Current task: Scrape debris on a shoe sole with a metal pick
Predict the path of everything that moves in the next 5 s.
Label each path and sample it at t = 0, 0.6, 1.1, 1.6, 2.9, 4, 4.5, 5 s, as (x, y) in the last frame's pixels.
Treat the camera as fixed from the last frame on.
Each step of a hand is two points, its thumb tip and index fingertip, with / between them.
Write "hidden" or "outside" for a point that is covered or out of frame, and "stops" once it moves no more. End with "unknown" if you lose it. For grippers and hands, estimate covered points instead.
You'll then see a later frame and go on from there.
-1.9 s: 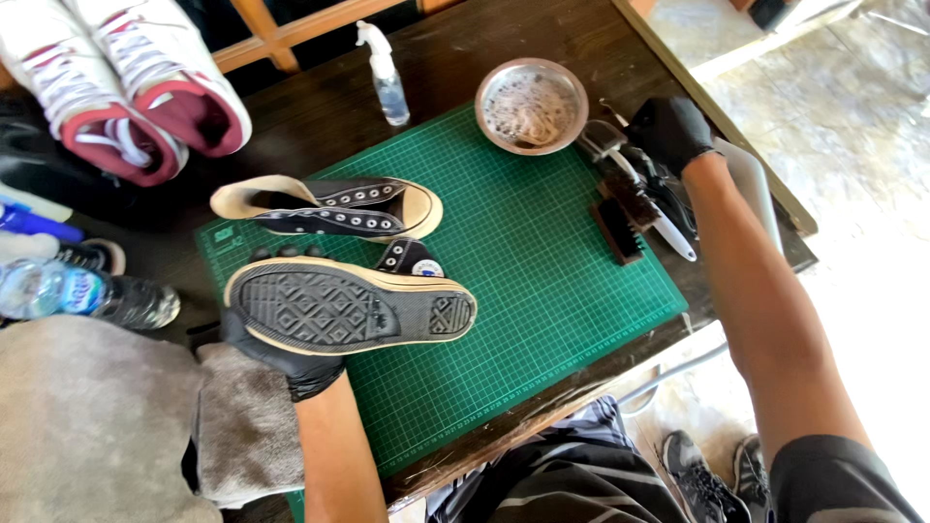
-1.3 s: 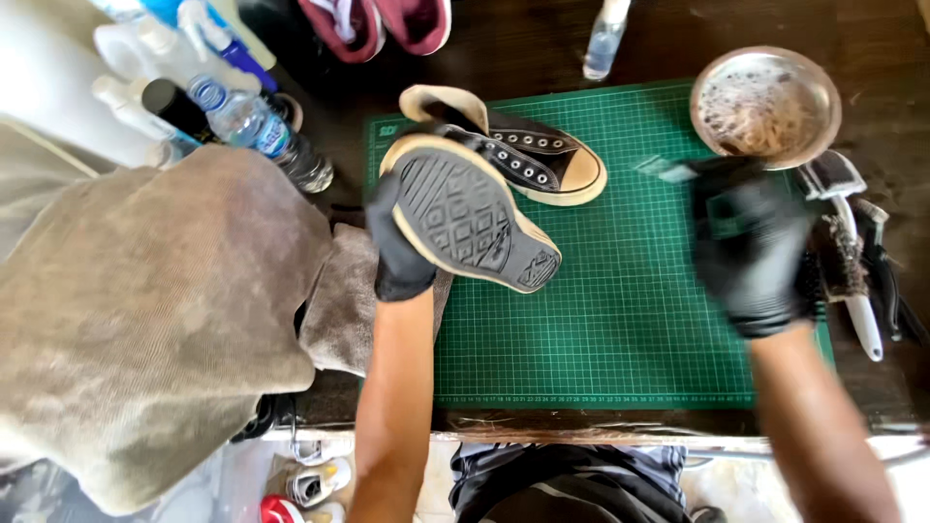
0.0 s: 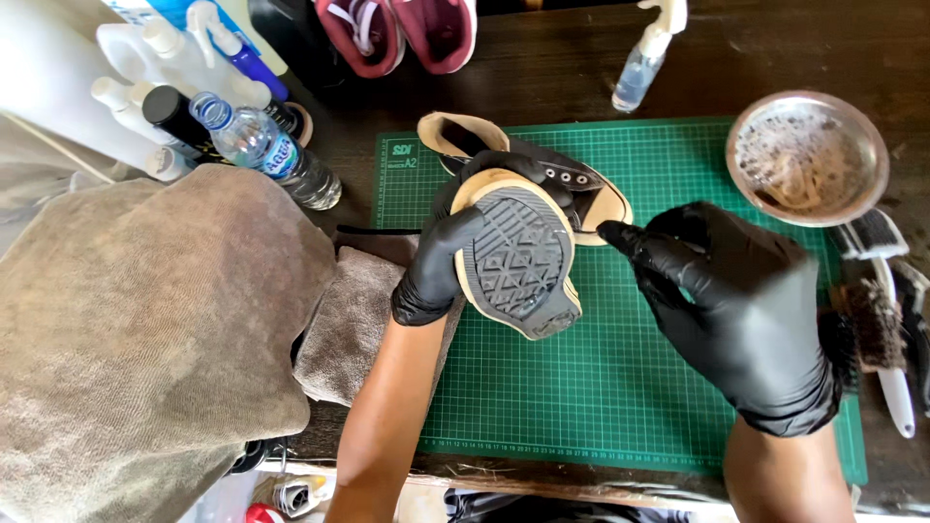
black high-top sneaker with tan rubber edge: (516, 251) (522, 243) (520, 244) (528, 252) (557, 265) stops
thin metal pick: (590, 231) (587, 224) (636, 236) (730, 234) (610, 249) stops
left hand: (480, 216)/(542, 181) (486, 204)/(539, 169) (485, 203)/(535, 168) (498, 219)/(553, 180) (546, 260)/(584, 213) stops
right hand: (637, 240)/(610, 224) (649, 233)/(607, 216) (656, 267)/(630, 257) (692, 229)/(679, 216) (692, 259)/(630, 245) (707, 278)/(641, 246) (694, 277)/(663, 262) (692, 277)/(669, 268)

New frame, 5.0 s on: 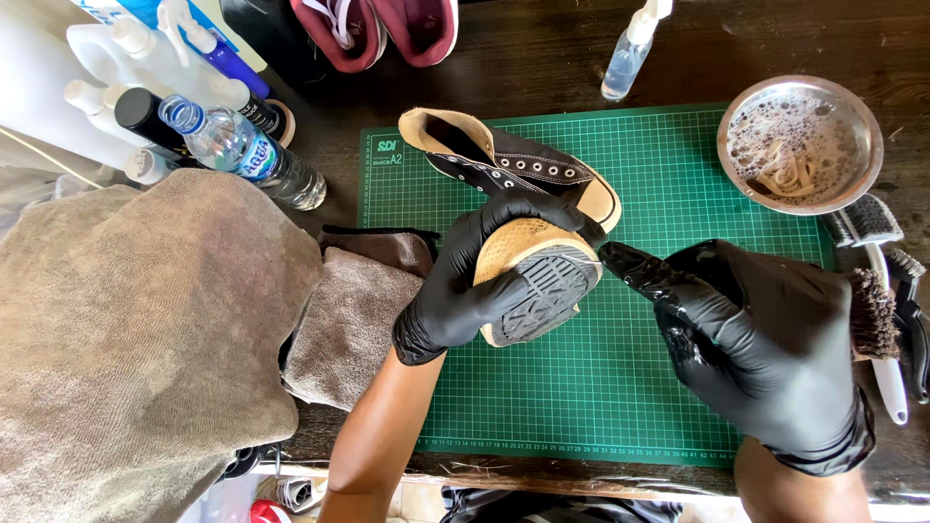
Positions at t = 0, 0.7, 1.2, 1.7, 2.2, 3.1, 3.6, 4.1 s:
right hand: (678, 283)/(654, 275) (670, 284)/(643, 278) (679, 277)/(625, 253) (676, 288)/(645, 272) (672, 291)/(642, 276) (674, 293)/(650, 279) (667, 287)/(639, 269) (669, 297)/(659, 284)

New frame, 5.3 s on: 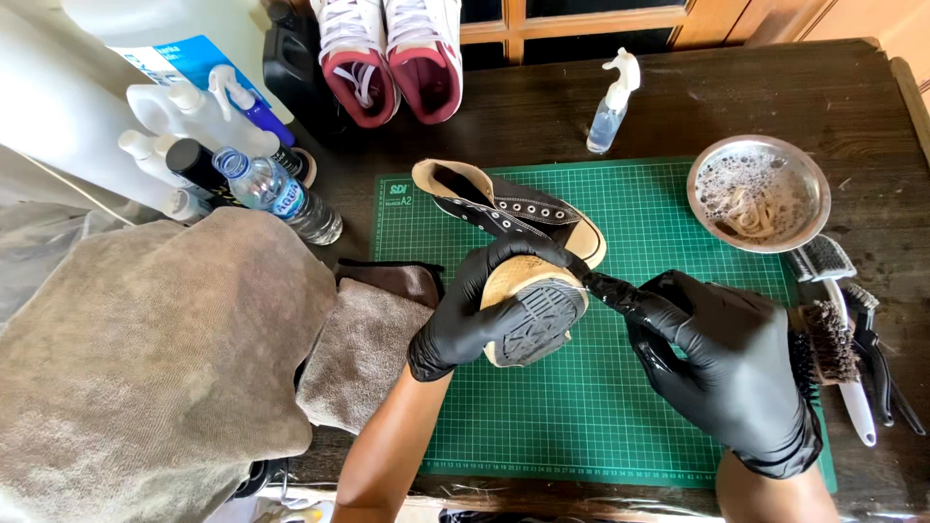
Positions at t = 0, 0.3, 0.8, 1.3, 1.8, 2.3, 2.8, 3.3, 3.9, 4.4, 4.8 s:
right hand: (644, 319)/(620, 300) (647, 319)/(622, 294) (639, 314)/(618, 294) (636, 314)/(611, 290) (627, 310)/(612, 283) (621, 314)/(602, 280) (624, 310)/(610, 290) (624, 307)/(613, 293) (625, 308)/(613, 291) (626, 315)/(612, 295) (616, 312)/(595, 283)

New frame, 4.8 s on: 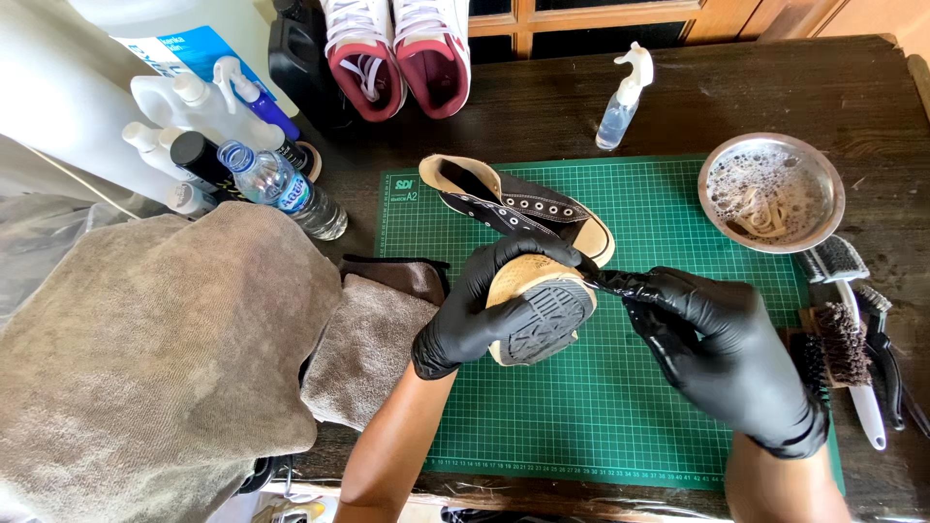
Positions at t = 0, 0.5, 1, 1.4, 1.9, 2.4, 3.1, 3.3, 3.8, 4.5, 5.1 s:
thin metal pick: (591, 285) (596, 287) (596, 289) (597, 289) (577, 291) (595, 283) (573, 307) (567, 310) stops
left hand: (526, 305)/(569, 259) (532, 303)/(570, 259) (530, 304)/(568, 263) (531, 306)/(568, 260) (557, 322)/(587, 270) (548, 303)/(578, 267) (554, 317)/(571, 277) (556, 324)/(569, 275) (557, 315)/(567, 278) (560, 313)/(566, 279) (564, 315)/(574, 284)
right hand: (628, 313)/(608, 283) (632, 311)/(622, 292) (636, 319)/(627, 296) (641, 316)/(623, 290) (633, 328)/(622, 303) (636, 314)/(623, 293) (618, 334)/(611, 311) (616, 335)/(607, 314) (610, 331)/(601, 314) (611, 335)/(600, 315) (623, 340)/(612, 322)

